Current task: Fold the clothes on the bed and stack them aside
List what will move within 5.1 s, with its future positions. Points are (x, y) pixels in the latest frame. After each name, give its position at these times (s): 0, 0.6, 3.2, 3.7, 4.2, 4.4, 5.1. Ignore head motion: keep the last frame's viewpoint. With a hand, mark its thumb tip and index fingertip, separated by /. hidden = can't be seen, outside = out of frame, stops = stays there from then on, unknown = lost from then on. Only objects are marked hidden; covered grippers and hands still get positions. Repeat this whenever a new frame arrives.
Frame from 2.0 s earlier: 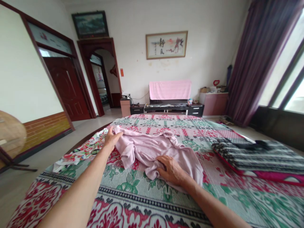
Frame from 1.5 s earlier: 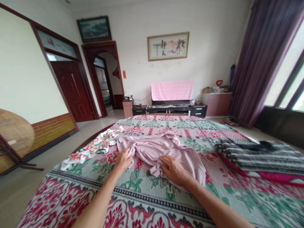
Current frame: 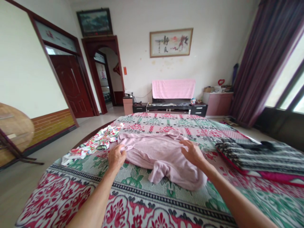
pink T-shirt: (159, 155) (155, 149) (159, 153) (155, 151) (156, 152) (158, 153) (155, 152)
left hand: (123, 150)/(124, 145) (112, 138)/(113, 136) (117, 147)/(119, 145) unknown
right hand: (182, 148)/(178, 143) (171, 148)/(166, 149) (193, 166)/(191, 167) (187, 152)/(182, 151) (196, 156)/(193, 148) (204, 144)/(202, 144) (203, 161)/(201, 160)

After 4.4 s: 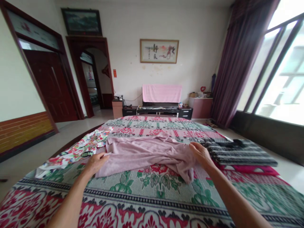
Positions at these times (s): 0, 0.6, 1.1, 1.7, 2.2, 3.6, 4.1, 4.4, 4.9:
pink T-shirt: (148, 155) (146, 155) (147, 154) (147, 155) (145, 154) (143, 156) (146, 151) (147, 148) (150, 169)
left hand: (108, 156)/(108, 159) (109, 156)/(109, 156) (109, 156)/(108, 157) (108, 156)/(108, 156) (109, 156)/(109, 157) (104, 162)/(100, 164) (108, 150)/(108, 148) (111, 149)/(111, 148) (117, 162)/(119, 164)
right hand: (189, 144)/(188, 145) (189, 160)/(188, 160) (188, 144)/(187, 147) (177, 166)/(174, 153) (177, 151)/(174, 151) (184, 166)/(182, 165) (186, 160)/(187, 161) (183, 144)/(180, 141) (197, 178)/(195, 179)

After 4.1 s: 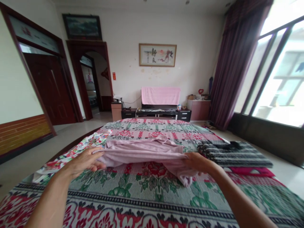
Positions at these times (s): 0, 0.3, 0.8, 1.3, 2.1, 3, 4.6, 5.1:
pink T-shirt: (145, 154) (146, 151) (149, 172) (145, 116) (149, 141) (145, 148) (148, 156) (150, 156)
left hand: (107, 154)/(107, 151) (110, 153)/(110, 151) (116, 166)/(118, 168) (114, 95)/(113, 97) unknown
right hand: (184, 163)/(186, 164) (182, 147)/(178, 143) (196, 180)/(193, 182) (176, 100)/(175, 96) (178, 159)/(171, 149) (184, 162)/(175, 160) (178, 147)/(179, 150) (188, 145)/(188, 145)

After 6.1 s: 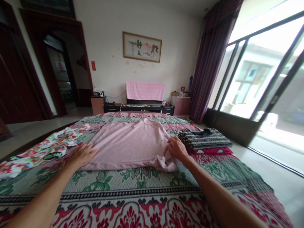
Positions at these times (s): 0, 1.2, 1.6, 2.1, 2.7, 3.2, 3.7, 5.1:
left hand: (95, 149)/(92, 146) (74, 165)/(82, 163) (77, 163)/(76, 169) (140, 163)/(143, 163) (163, 183)/(163, 178) (158, 173)/(162, 175) (161, 177)/(164, 180) (159, 165)/(160, 168)
right hand: (171, 145)/(168, 143) (165, 166)/(160, 162) (168, 175)/(167, 180) (178, 152)/(177, 156) (175, 146)/(173, 150) (174, 147)/(174, 148) (181, 152)/(180, 154) (181, 150)/(176, 150)

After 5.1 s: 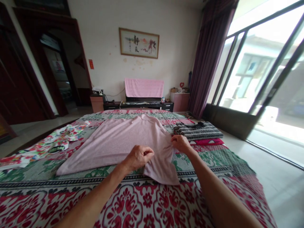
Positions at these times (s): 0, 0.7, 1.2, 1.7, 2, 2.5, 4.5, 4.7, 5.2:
left hand: (152, 154)/(154, 157) (133, 162)/(135, 162) (127, 150)/(128, 153) (78, 145)/(80, 149) (89, 140)/(88, 141) (91, 139)/(93, 141) (95, 130)/(93, 130) (91, 131)/(92, 130) (89, 151)/(89, 149)
right hand: (174, 141)/(170, 142) (155, 157)/(153, 158) (145, 160)/(146, 162) (138, 144)/(138, 148) (137, 144)/(138, 148) (136, 144)/(137, 147) (137, 144)/(137, 148) (137, 144)/(137, 148) (139, 150)/(136, 148)

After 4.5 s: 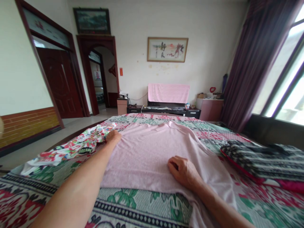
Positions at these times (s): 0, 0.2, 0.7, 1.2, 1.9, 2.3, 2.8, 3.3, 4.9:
pink T-shirt: (157, 157) (157, 156) (158, 153) (161, 155) (163, 158) (163, 158) (163, 160) (156, 156) (156, 158)
left hand: (120, 134)/(118, 134) (117, 135)/(118, 133) (114, 159)/(114, 156) (114, 164)/(116, 157) (125, 182)/(128, 185) (125, 185)/(125, 186) (130, 186)/(126, 190) (131, 183)/(125, 188) (131, 183)/(126, 187)
right hand: (170, 163)/(170, 167) (171, 163)/(170, 168) (173, 173)/(169, 169) (176, 191)/(173, 195) (165, 215)/(156, 205) (165, 221)/(154, 205) (172, 203)/(162, 197) (202, 172)/(203, 169) (201, 149)/(204, 151)

